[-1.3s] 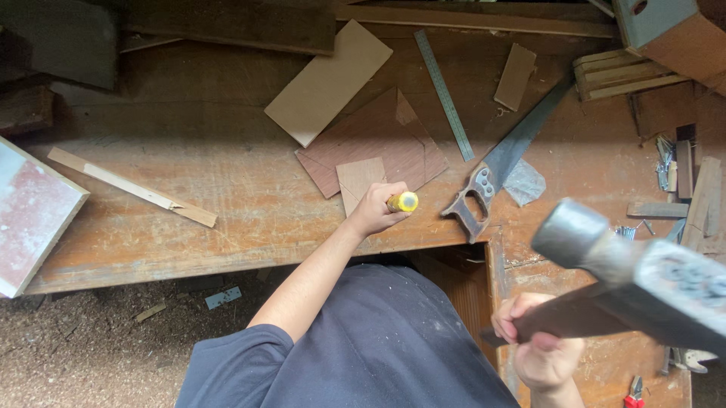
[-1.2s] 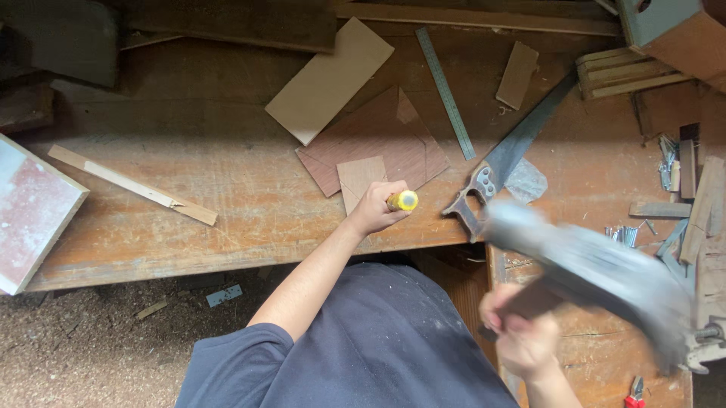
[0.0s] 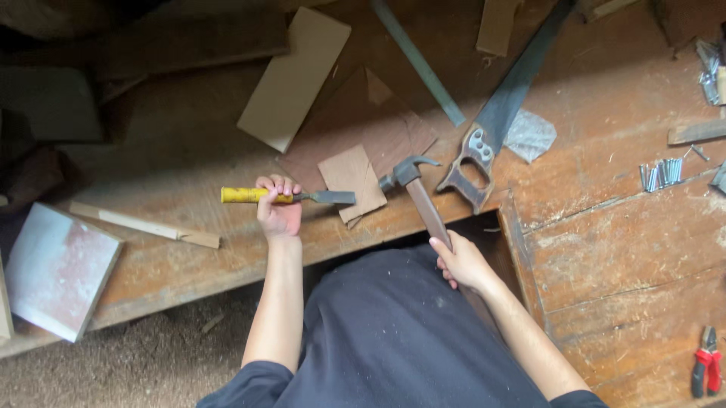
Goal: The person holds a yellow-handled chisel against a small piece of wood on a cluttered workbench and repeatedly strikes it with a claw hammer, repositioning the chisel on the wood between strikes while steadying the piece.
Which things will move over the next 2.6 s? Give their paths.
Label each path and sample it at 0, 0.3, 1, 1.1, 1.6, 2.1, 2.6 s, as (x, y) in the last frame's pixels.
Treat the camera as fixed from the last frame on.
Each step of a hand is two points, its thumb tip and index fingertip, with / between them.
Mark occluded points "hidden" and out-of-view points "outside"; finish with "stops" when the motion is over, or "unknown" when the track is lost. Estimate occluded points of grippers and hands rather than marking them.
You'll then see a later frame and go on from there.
yellow-handled chisel: (286, 196) (291, 181) (341, 225) (340, 227) (339, 219) (343, 198) (337, 176)
claw hammer: (429, 215) (428, 214) (433, 203) (433, 203) (433, 203) (431, 207) (420, 232)
left hand: (274, 183)/(267, 183) (301, 172)/(289, 171) (363, 215)/(352, 213) (365, 218)/(354, 215) (368, 210)/(357, 204) (362, 206)/(356, 193) (355, 191)/(352, 178)
right hand: (432, 240)/(432, 242) (433, 240)/(432, 241) (440, 232)/(440, 234) (440, 231)/(440, 234) (440, 231)/(439, 231) (439, 237)/(443, 232) (433, 259)/(439, 254)

